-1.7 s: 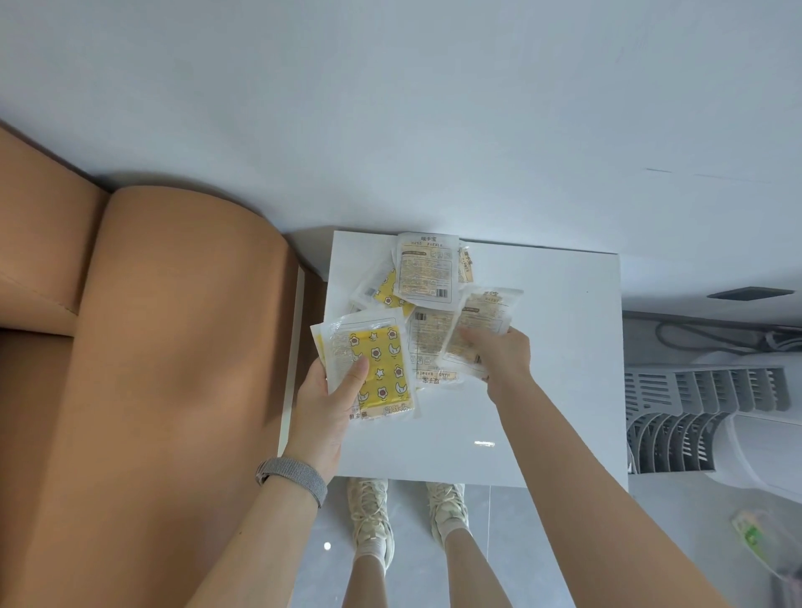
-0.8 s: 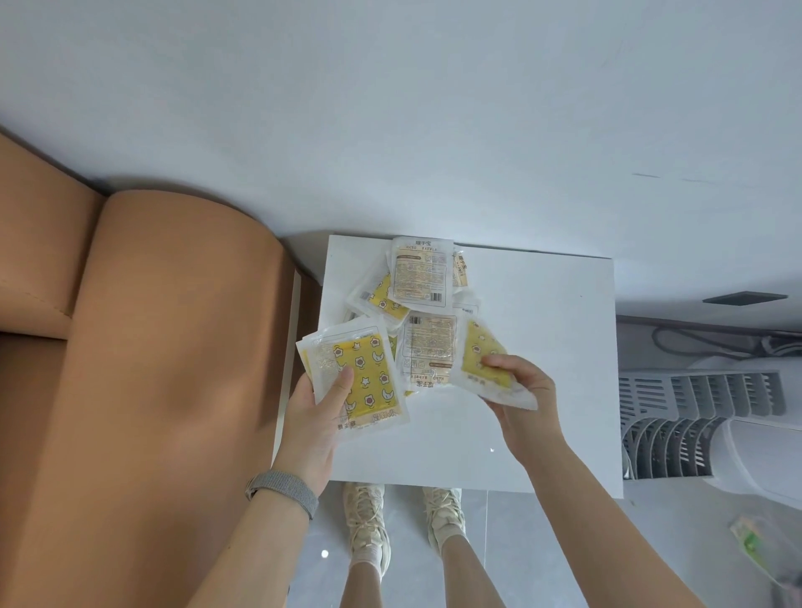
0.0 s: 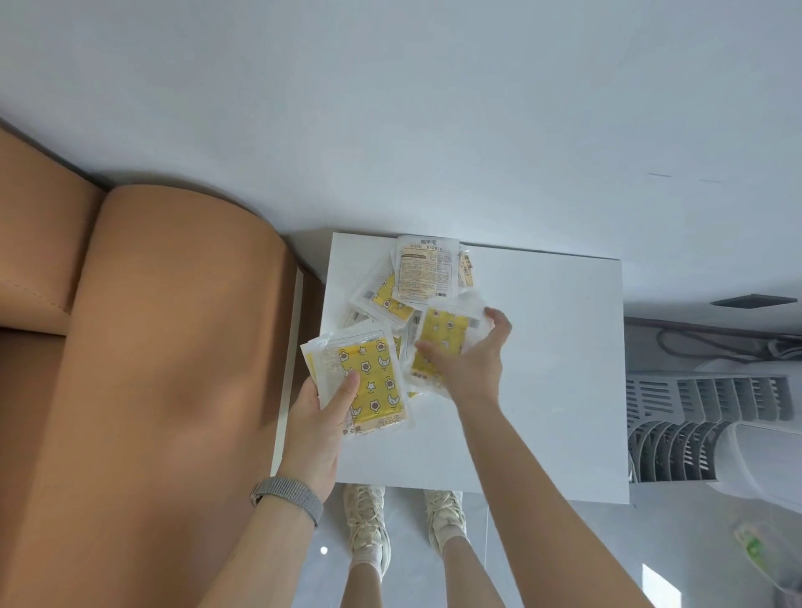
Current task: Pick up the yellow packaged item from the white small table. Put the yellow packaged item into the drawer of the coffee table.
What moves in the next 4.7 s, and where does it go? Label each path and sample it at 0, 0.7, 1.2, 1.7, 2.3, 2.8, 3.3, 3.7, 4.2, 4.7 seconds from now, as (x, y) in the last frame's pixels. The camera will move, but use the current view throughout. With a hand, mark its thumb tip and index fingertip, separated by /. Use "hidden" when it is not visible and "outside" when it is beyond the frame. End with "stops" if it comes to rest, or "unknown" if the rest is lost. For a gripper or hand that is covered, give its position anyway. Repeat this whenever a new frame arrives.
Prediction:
stack of yellow packets: (361, 379) (359, 367) (355, 372) (357, 351) hidden hidden hidden hidden hidden hidden
yellow patterned packets: (442, 342) (433, 343) (455, 372) (530, 376) hidden hidden hidden hidden hidden hidden
left hand: (357, 370)/(352, 355) (356, 361)/(351, 349) (350, 364)/(346, 354) (354, 343)/(347, 312) unknown
right hand: (419, 341)/(472, 317) (404, 345)/(463, 337) (436, 358)/(452, 366) (512, 358)/(503, 354) unknown

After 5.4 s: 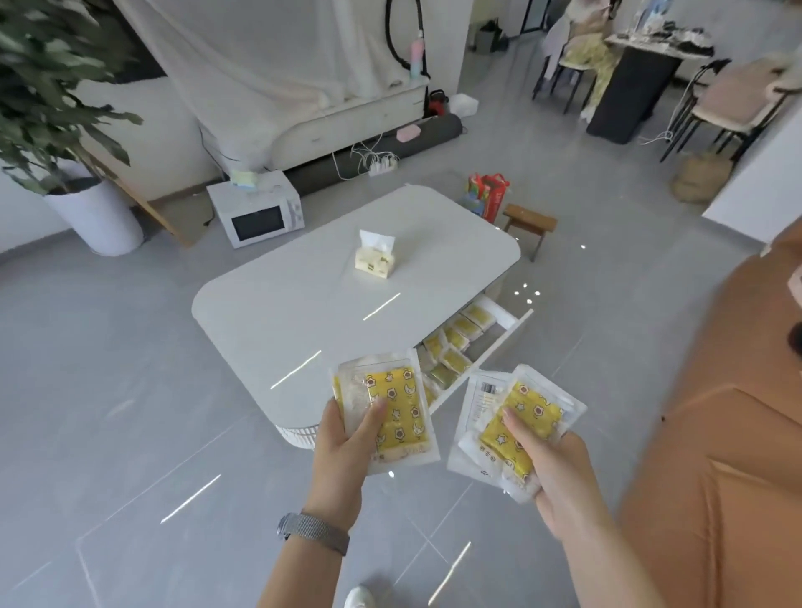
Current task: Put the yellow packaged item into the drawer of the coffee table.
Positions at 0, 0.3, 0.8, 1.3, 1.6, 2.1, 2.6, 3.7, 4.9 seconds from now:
stack of yellow packets: (387, 410) (454, 347) (515, 295) (512, 280) (513, 295) (473, 320) (476, 321) (484, 316) (484, 323)
yellow patterned packets: (518, 426) (563, 361) (587, 278) (565, 251) (553, 271) (499, 302) (487, 314) (485, 315) (483, 323)
left hand: (381, 401)/(374, 394) (455, 335)/(446, 333) (514, 286)/(507, 285) (512, 271)/(505, 271) (513, 289)/(507, 288) (474, 315)/(469, 317) (479, 312)/(474, 315) (486, 308)/(480, 309) (482, 317)/(481, 319)
right hand: (502, 413)/(499, 404) (551, 344)/(549, 342) (576, 269)/(572, 269) (557, 247)/(554, 247) (546, 267)/(543, 268) (495, 300)/(491, 299) (484, 308)/(479, 309) stops

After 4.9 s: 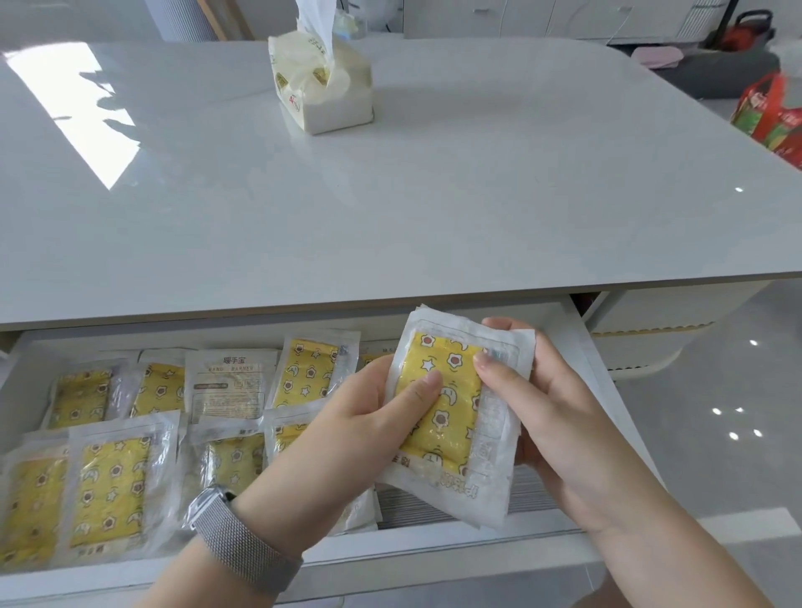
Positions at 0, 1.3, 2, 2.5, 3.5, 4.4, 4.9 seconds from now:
stack of yellow packets: (451, 411) (407, 457) (381, 462) (371, 467) (372, 459) stops
yellow patterned packets: (451, 409) (407, 457) (381, 462) (371, 467) (372, 459) stops
left hand: (440, 375)/(456, 385) (335, 448)/(344, 468) (320, 441)/(339, 394) (309, 439)/(369, 396) (328, 403)/(358, 369) (100, 275)/(186, 234) unknown
right hand: (475, 356)/(474, 327) (396, 444)/(397, 425) (378, 473)/(444, 466) (399, 474)/(455, 483) (418, 427)/(456, 457) (347, 357)/(369, 301) unknown

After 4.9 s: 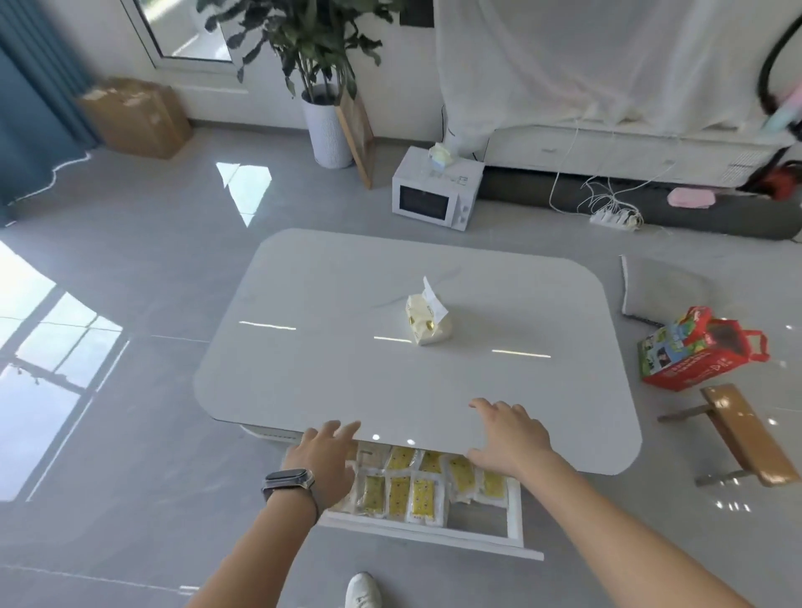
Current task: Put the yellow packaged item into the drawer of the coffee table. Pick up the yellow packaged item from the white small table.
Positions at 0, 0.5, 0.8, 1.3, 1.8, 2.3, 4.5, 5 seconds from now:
left hand: (346, 461)/(359, 414) (270, 465)/(256, 398) outside outside unknown
right hand: (469, 445)/(470, 397) (409, 409)/(408, 348) (196, 512)/(174, 432) outside outside unknown

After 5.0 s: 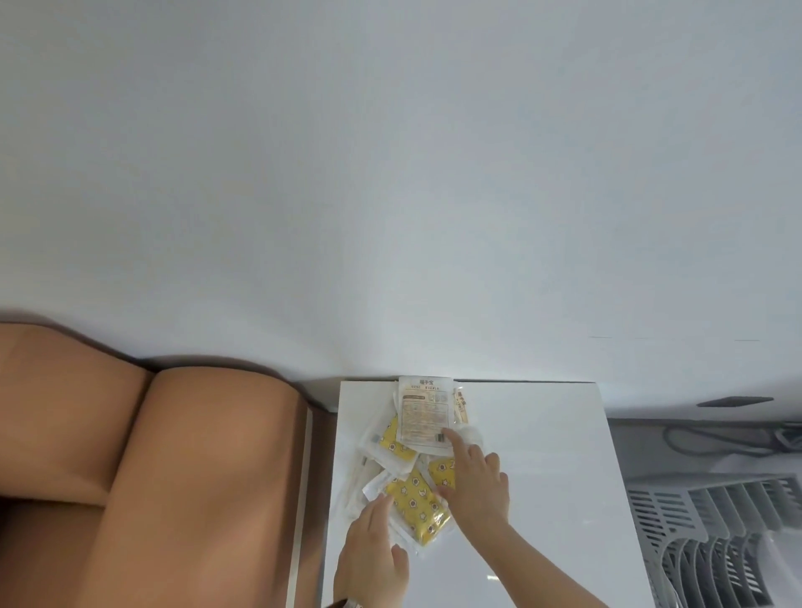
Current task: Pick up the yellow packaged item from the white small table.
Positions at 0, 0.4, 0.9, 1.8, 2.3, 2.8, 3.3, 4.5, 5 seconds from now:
yellow packet with clear edges: (442, 471) (442, 471) (451, 471) (399, 510) (364, 538) (374, 534) (378, 498) (360, 491) (377, 490)
yellow packet with clear edges: (417, 504) (417, 504) (417, 504) (417, 504) (417, 504) (450, 522) (384, 493) (350, 486) (367, 487)
left hand: (398, 522)/(391, 469) (411, 528)/(403, 475) (414, 538)/(409, 486) (419, 494)/(414, 493) (367, 531)/(321, 502) (384, 524)/(390, 515) (390, 481)/(396, 475) (359, 472)/(361, 465) (378, 474)/(375, 462)
right hand: (434, 478)/(447, 424) (434, 478)/(454, 440) (443, 488)/(461, 461) (436, 467)/(438, 447) (401, 511)/(437, 471) (444, 515)/(436, 504) (378, 489)/(382, 470) (411, 422)/(436, 380) (452, 418)/(445, 405)

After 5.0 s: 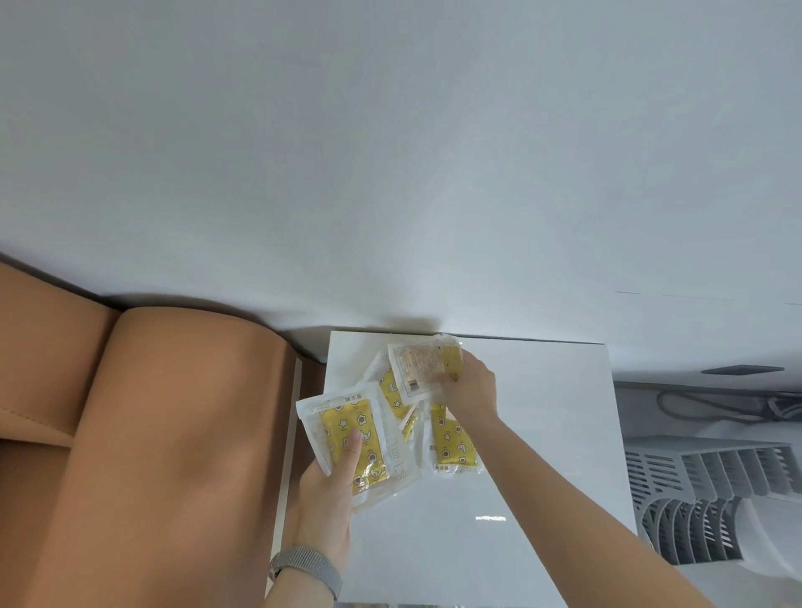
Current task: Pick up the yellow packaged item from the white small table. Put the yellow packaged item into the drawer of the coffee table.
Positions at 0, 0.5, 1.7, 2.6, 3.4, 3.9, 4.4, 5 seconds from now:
yellow packet with clear edges: (365, 448) (369, 455) (363, 471) outside hidden hidden hidden hidden
yellow packet with clear edges: (353, 444) (360, 451) (352, 467) outside hidden hidden hidden hidden
yellow packets with barcode: (449, 362) (483, 439) (459, 458) (712, 605) hidden hidden hidden hidden
left hand: (366, 431)/(363, 418) (372, 439)/(369, 425) (364, 455)/(363, 445) outside/(335, 559) unknown
right hand: (449, 375)/(442, 361) (471, 414)/(472, 427) (446, 453)/(457, 447) (701, 541)/(709, 513) unknown

